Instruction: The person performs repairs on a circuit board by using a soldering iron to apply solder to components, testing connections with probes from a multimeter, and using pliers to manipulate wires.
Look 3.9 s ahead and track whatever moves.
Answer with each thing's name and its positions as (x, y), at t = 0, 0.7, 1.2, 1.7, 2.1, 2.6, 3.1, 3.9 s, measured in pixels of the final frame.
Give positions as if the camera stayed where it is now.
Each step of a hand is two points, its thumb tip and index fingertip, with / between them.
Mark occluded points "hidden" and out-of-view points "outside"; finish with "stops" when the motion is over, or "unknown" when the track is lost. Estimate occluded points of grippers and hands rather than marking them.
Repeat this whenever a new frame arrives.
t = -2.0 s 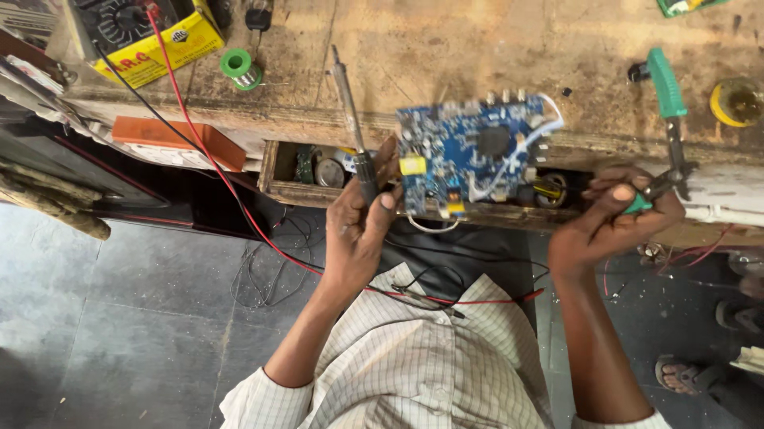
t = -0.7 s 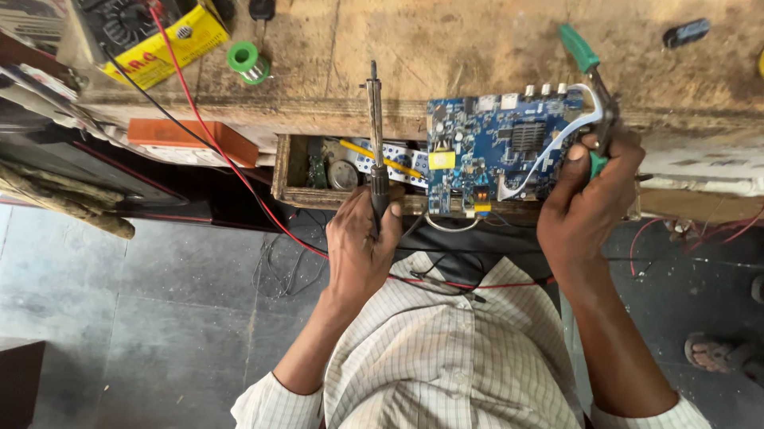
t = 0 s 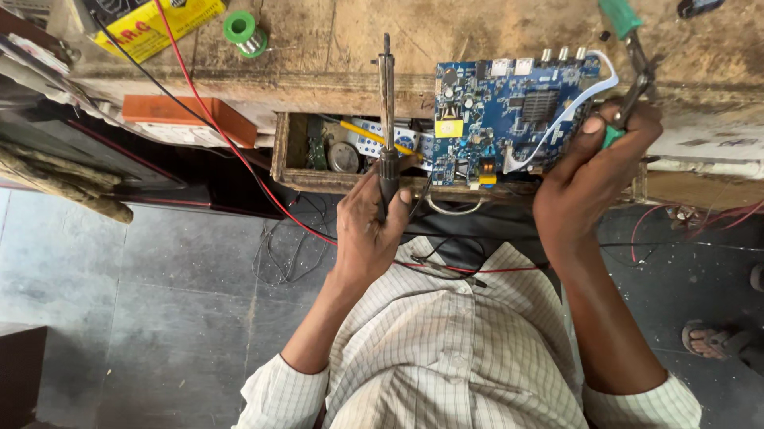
blue circuit board: (511, 119) (439, 127) stops
soldering iron: (388, 137) (430, 211) (440, 230) (450, 246) (522, 253) (512, 254) (506, 253) (504, 249)
green-handled pliers: (635, 74) (530, 281) (547, 266) (563, 251) (644, 303) (598, 263) (592, 265) (587, 271)
left hand: (405, 188)/(406, 165) (450, 258)/(466, 249) (503, 249)/(497, 218) (453, 288)/(443, 273) (516, 285)/(501, 278) (501, 280)/(487, 277) (501, 273)/(486, 267) (500, 265)/(482, 262)
right hand: (602, 130)/(610, 115) (528, 302)/(525, 264) (434, 259)/(429, 221) (535, 256)/(532, 232) (616, 303)/(627, 273) (589, 281)/(625, 245) (584, 288)/(623, 247) (591, 279)/(613, 267)

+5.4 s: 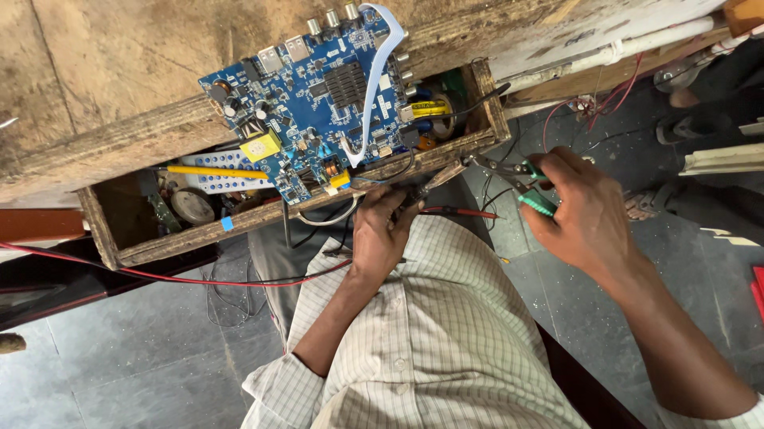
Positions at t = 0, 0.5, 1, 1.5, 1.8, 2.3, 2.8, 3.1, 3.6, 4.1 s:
left hand: (417, 205)/(408, 192) (419, 205)/(412, 191) (421, 206)/(413, 192) (425, 210)/(416, 200) (427, 214)/(416, 206) (428, 216)/(420, 209) stops
right hand: (527, 199)/(535, 169) (529, 200)/(538, 159) (528, 200)/(536, 154) (522, 198)/(534, 161) (519, 201)/(534, 147) (517, 201)/(523, 151) (519, 204)/(523, 161) (520, 203)/(526, 144) (518, 205)/(527, 147) (514, 206)/(529, 150)

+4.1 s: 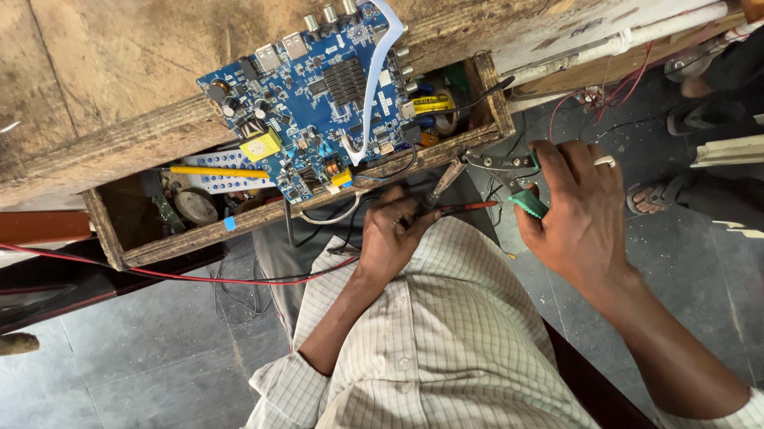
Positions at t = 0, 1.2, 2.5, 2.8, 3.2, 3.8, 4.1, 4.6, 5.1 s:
green-handled pliers: (513, 175) (512, 178) (529, 176) (522, 175) (514, 175) (514, 174) (517, 177) (528, 174) (518, 179)
right hand: (520, 203)/(535, 146) (518, 201)/(532, 156) (533, 193)/(547, 145) (527, 200)/(542, 147) (520, 199)/(536, 148) (521, 197)/(540, 150) (521, 186)/(540, 169) (533, 196)/(549, 159) (525, 203)/(541, 159)

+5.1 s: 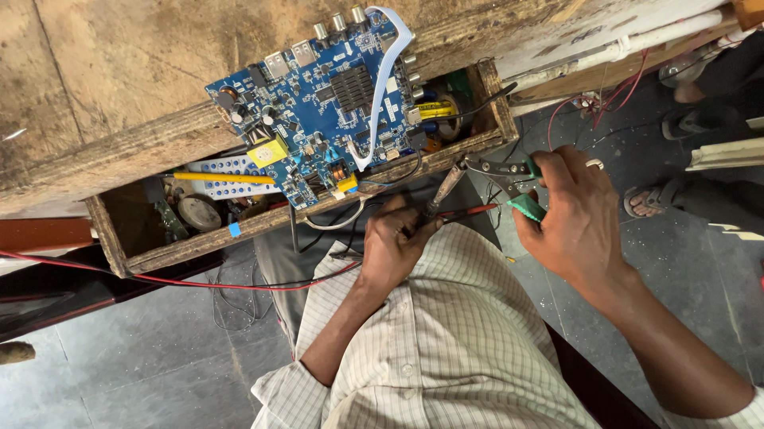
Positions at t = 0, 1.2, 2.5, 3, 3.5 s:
right hand: (521, 205)/(535, 161) (517, 209)/(528, 182) (525, 194)/(537, 153) (529, 189)/(543, 174) (527, 204)/(537, 171)

